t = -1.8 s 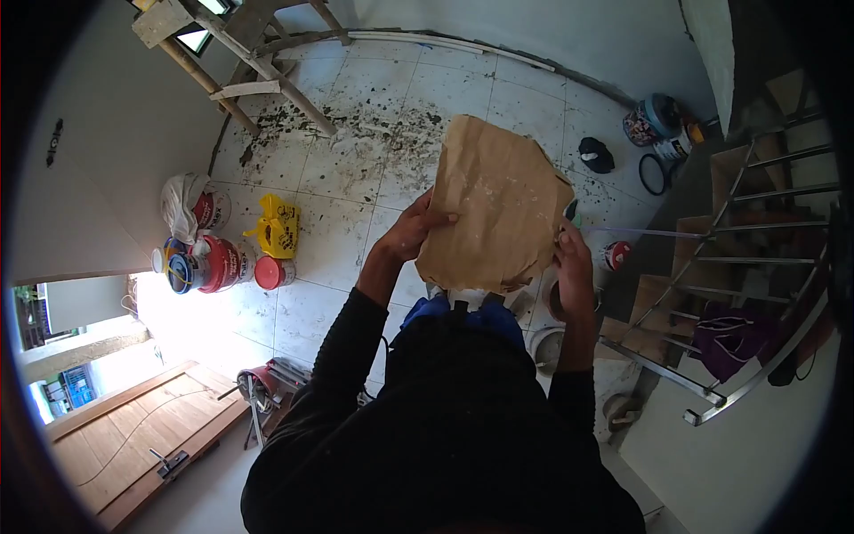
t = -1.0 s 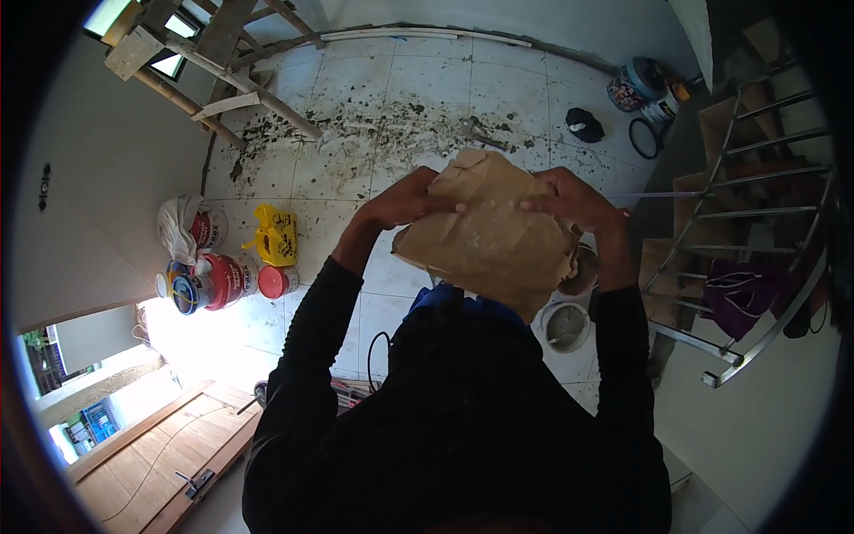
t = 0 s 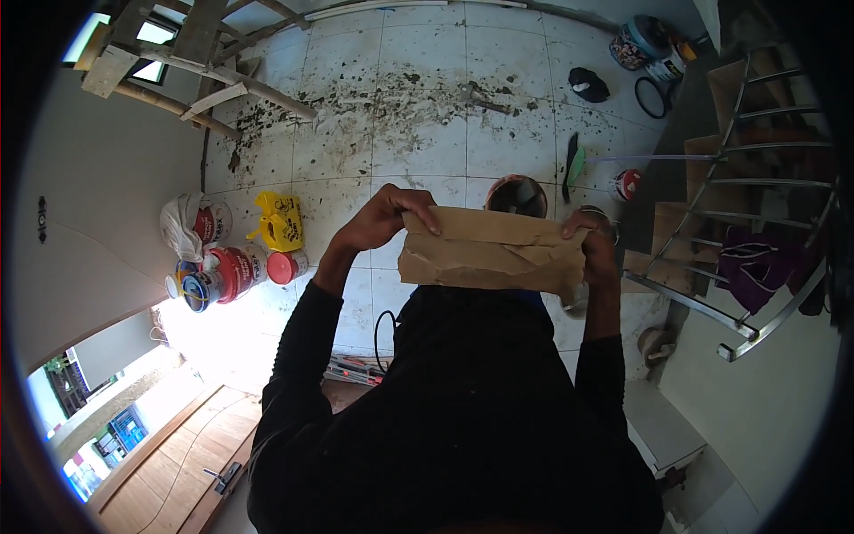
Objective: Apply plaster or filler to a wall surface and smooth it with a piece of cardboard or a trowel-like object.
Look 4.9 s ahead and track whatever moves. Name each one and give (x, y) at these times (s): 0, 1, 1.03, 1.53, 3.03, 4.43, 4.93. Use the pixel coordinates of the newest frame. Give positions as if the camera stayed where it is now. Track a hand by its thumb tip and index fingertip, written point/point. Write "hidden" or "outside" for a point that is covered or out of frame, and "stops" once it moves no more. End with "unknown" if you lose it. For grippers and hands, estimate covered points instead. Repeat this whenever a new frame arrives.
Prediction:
brown kraft paper sheet: (490, 251) (463, 199) (466, 192) (490, 178) (502, 263) (480, 186) (498, 219)
left hand: (408, 230)/(435, 227) (417, 130)/(423, 77) (414, 124)/(412, 75) (495, 190)/(487, 175) (465, 210)/(478, 207) (448, 167)/(474, 173) (482, 227)/(486, 204)
right hand: (576, 232)/(570, 232) (511, 214)/(510, 211) (512, 213)/(510, 210) (516, 197)/(513, 188) (539, 209)/(527, 207) (531, 225)/(512, 214) (522, 234)/(520, 214)

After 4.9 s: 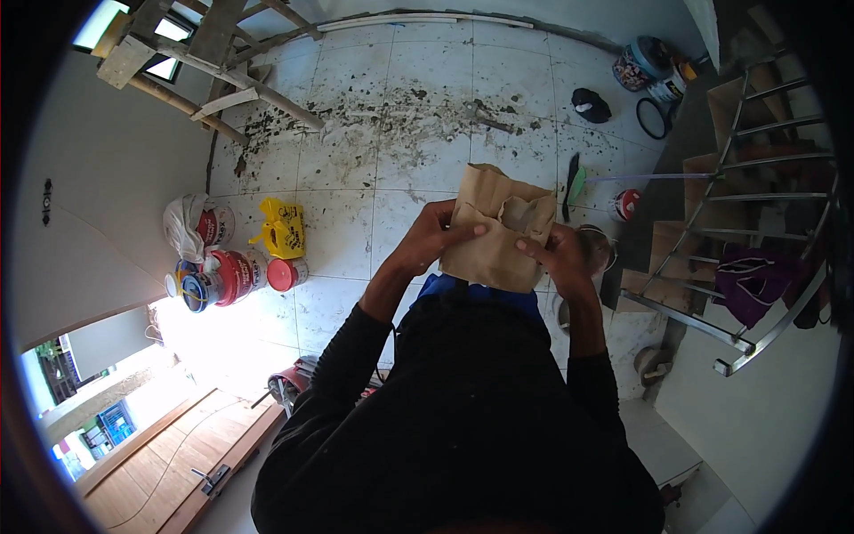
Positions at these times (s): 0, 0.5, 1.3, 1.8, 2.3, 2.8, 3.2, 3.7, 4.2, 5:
brown kraft paper sheet: (498, 230) (492, 278) (493, 256) (525, 229) (524, 222) (492, 265) (494, 275) (497, 269) (522, 248) (503, 306)
left hand: (482, 236)/(487, 214) (464, 243)/(478, 237) (471, 250)/(450, 249) (479, 239)/(493, 227) (475, 234)/(493, 214) (466, 236)/(467, 225) (488, 223)/(492, 227) (504, 226)/(500, 222) (519, 235)/(511, 229) (479, 276)/(503, 271)
right hand: (520, 244)/(519, 226) (530, 262)/(520, 248) (562, 239)/(563, 232) (558, 220)/(554, 216) (555, 210)/(553, 202) (524, 266)/(529, 266) (520, 266)/(522, 275) (524, 274)/(518, 276) (543, 231)/(533, 230) (538, 284)/(524, 279)

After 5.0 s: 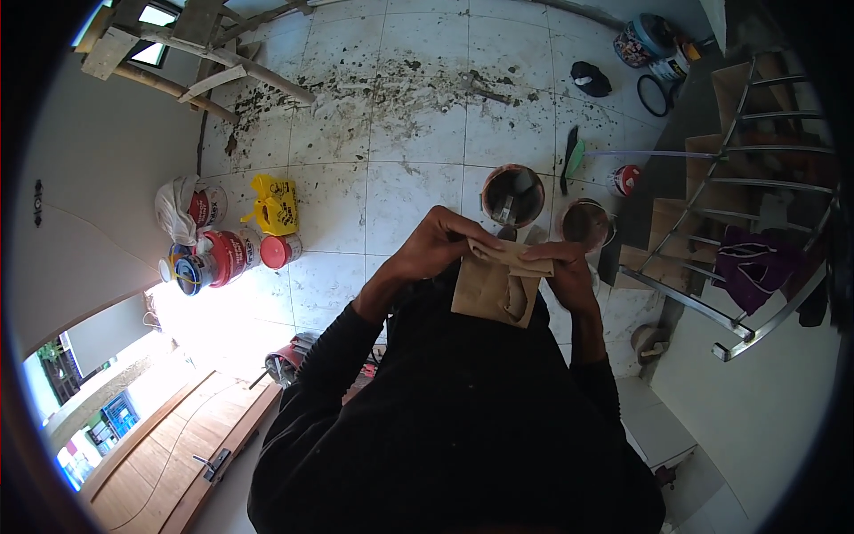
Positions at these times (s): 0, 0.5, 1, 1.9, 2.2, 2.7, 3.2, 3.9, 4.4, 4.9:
brown kraft paper sheet: (499, 282) (501, 263) (502, 265) (501, 261) (484, 193) (491, 243) (493, 249) (486, 188) (554, 176) (626, 150)
left hand: (474, 249)/(499, 244) (483, 236)/(497, 224) (493, 256)/(505, 227) (478, 243)/(495, 225) (462, 200)/(458, 169) (482, 219)/(488, 209) (472, 232)/(482, 224) (467, 180)/(478, 152) (546, 189)/(545, 141) (632, 157)/(628, 131)
right hand: (537, 258)/(521, 253) (549, 247)/(533, 214) (536, 241)/(525, 229) (533, 227)/(524, 225) (536, 193)/(522, 185) (510, 187)/(504, 176) (519, 235)/(507, 226) (532, 189)/(533, 162) (575, 176)/(567, 156) (636, 159)/(623, 155)

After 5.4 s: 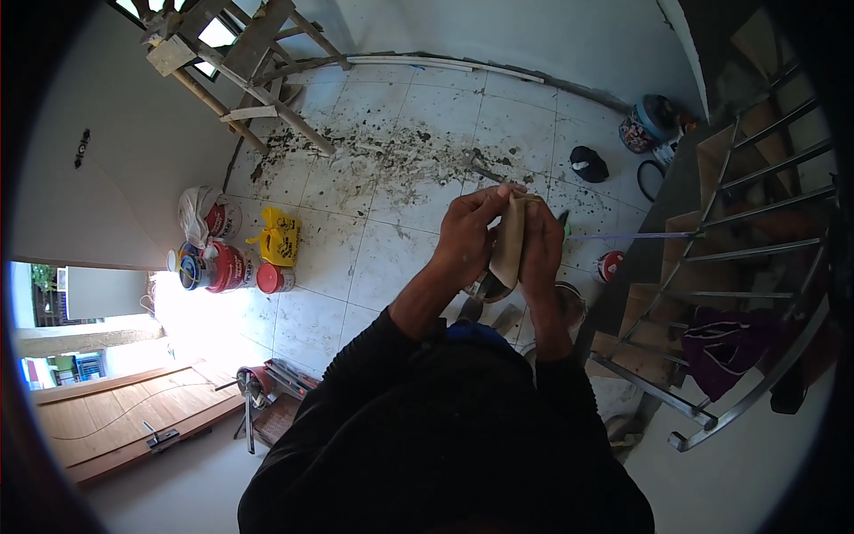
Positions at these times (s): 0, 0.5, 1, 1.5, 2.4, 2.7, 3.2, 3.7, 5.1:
brown kraft paper sheet: (508, 242) (528, 247) (531, 290) (545, 228) (537, 270) (536, 254) (511, 232) (505, 227) (508, 257)
left hand: (494, 184)/(522, 190) (534, 229)/(538, 192) (534, 285)/(544, 274) (525, 245)/(511, 221) (521, 241)/(523, 228) (534, 247)/(526, 195) (501, 233)/(509, 200) (496, 232)/(503, 199) (508, 251)/(506, 257)
right hand: (532, 206)/(512, 210) (528, 226)/(514, 227) (502, 273)/(486, 241) (561, 213)/(535, 206) (561, 233)/(539, 212) (556, 227)/(550, 214) (533, 240)/(538, 218) (523, 241)/(526, 228) (482, 299)/(475, 295)

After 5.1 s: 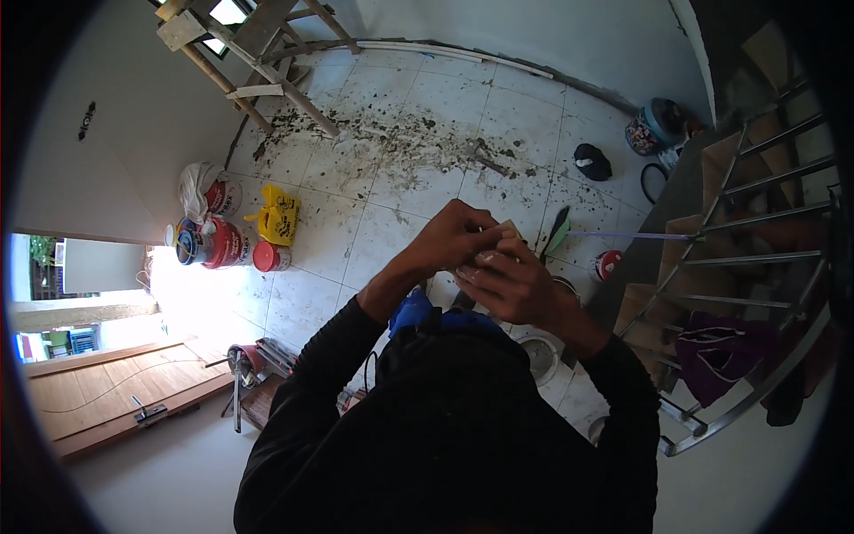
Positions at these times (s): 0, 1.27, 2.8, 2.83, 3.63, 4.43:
brown kraft paper sheet: (503, 236) (580, 233) (543, 175) (544, 173) (441, 21) hidden
left hand: (503, 231)/(501, 237) (713, 142)/(699, 123) (543, 188)/(538, 153) (549, 190)/(547, 153) outside unknown
right hand: (475, 278)/(468, 273) (601, 209)/(611, 188) (537, 184)/(552, 187) (538, 183)/(557, 188) (455, 3)/(458, 12) unknown

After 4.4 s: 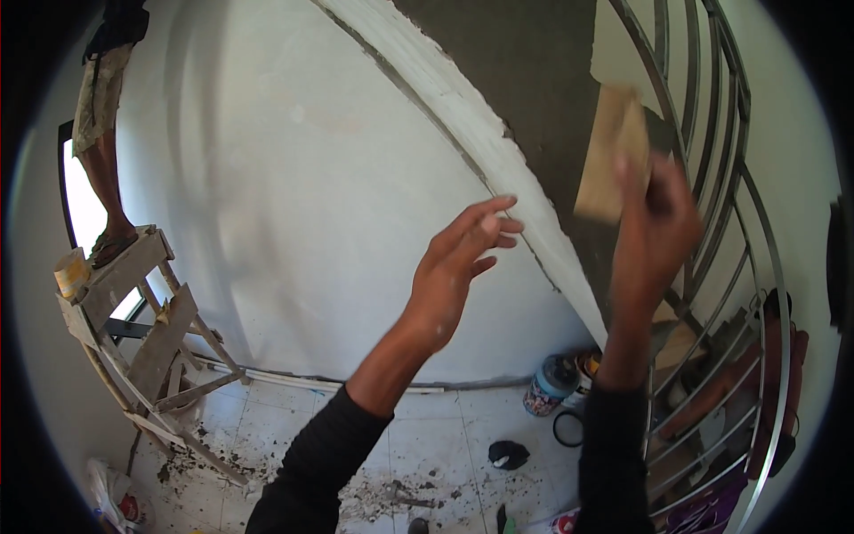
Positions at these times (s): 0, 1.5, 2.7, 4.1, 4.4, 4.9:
brown kraft paper sheet: (611, 156) (520, 21) (568, 9) (570, 1) (427, 60) (452, 33)
left hand: (492, 220)/(516, 213) (325, 509)/(325, 513) (320, 502)/(317, 510) (326, 504)/(325, 513) (328, 516)/(323, 518) (326, 522)/(316, 522)
right hand: (620, 156)/(625, 163) (535, 13)/outside (565, 4)/(569, 5) outside (453, 63)/(456, 55) (465, 24)/(473, 13)

